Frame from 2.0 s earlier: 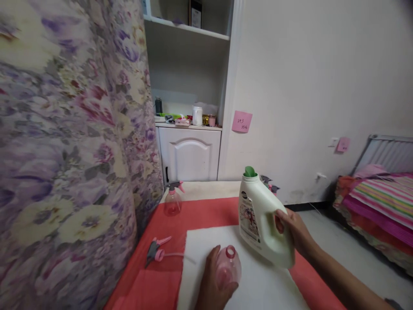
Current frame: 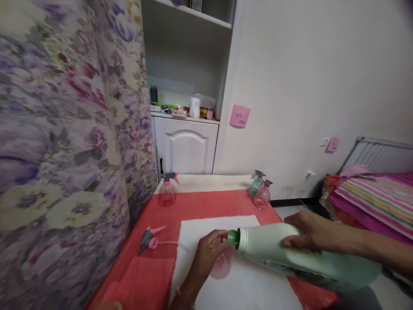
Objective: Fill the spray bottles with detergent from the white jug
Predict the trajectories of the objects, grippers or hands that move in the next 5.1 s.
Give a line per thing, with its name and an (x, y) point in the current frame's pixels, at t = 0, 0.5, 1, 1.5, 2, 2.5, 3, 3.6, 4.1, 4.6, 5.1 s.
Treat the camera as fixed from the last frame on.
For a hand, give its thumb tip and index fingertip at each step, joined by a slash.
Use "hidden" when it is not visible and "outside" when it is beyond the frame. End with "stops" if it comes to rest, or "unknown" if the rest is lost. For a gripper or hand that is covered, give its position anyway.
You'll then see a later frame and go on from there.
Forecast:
white detergent jug with green spout: (302, 256) (302, 253) (302, 249) stops
right hand: (285, 246)/(293, 245) (283, 242)/(292, 241) (283, 239)/(293, 237) stops

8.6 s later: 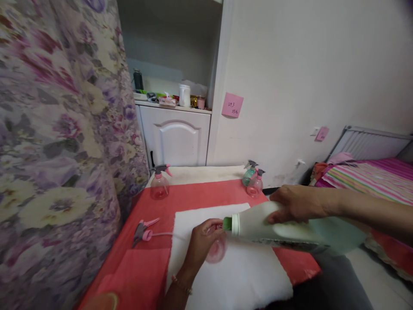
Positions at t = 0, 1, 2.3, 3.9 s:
white detergent jug with green spout: (290, 228) (291, 228) (291, 232) (223, 197)
left hand: (223, 231)/(224, 224) (223, 231)/(224, 224) (222, 231)/(223, 224) (214, 236)/(212, 223)
right hand: (268, 221)/(281, 218) (269, 222)/(282, 217) (270, 222)/(282, 221) (235, 211)/(238, 203)

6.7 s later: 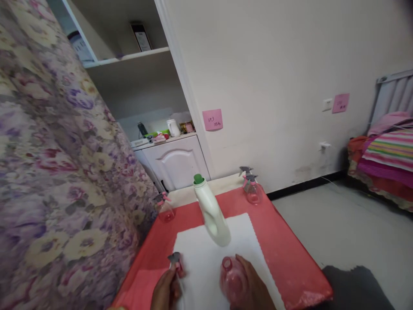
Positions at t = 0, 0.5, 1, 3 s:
clear pink spray bottle body: (233, 278) (234, 280) (234, 279) (239, 292)
grey and pink trigger spray head with tube: (176, 263) (156, 246) (189, 243) (218, 251)
left hand: (177, 265)/(179, 273) (171, 256)/(169, 245) (202, 251)/(200, 242) (228, 265)/(230, 266)
right hand: (233, 284)/(237, 257) (235, 294)/(237, 258) (235, 295)/(237, 258) outside/(238, 266)

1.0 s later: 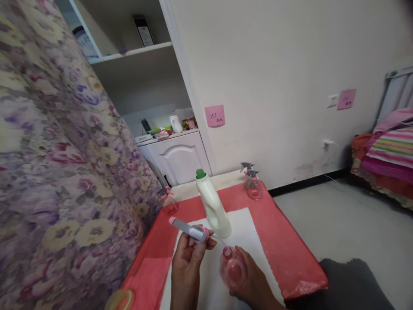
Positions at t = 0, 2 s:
clear pink spray bottle body: (233, 268) (238, 279)
grey and pink trigger spray head with tube: (190, 230) (218, 239)
left hand: (203, 239)/(201, 231) (228, 252)/(229, 254)
right hand: (234, 282)/(236, 248) (233, 296)/(237, 255)

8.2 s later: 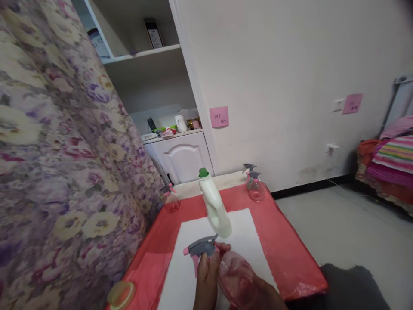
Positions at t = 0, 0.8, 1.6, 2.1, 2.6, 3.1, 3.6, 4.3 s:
clear pink spray bottle body: (236, 278) hidden (237, 282) (237, 281) (232, 279) (234, 286) (238, 284) (232, 269)
grey and pink trigger spray head with tube: (203, 248) (204, 247) (205, 249) (206, 249) (199, 250) (203, 251) (208, 252) (217, 241)
left hand: (216, 249)/(221, 248) (217, 249)/(222, 249) (220, 252)/(224, 251) (221, 253)/(226, 251) (215, 252)/(220, 251) (216, 254)/(222, 253) (221, 254)/(227, 253) (239, 270)/(228, 243)

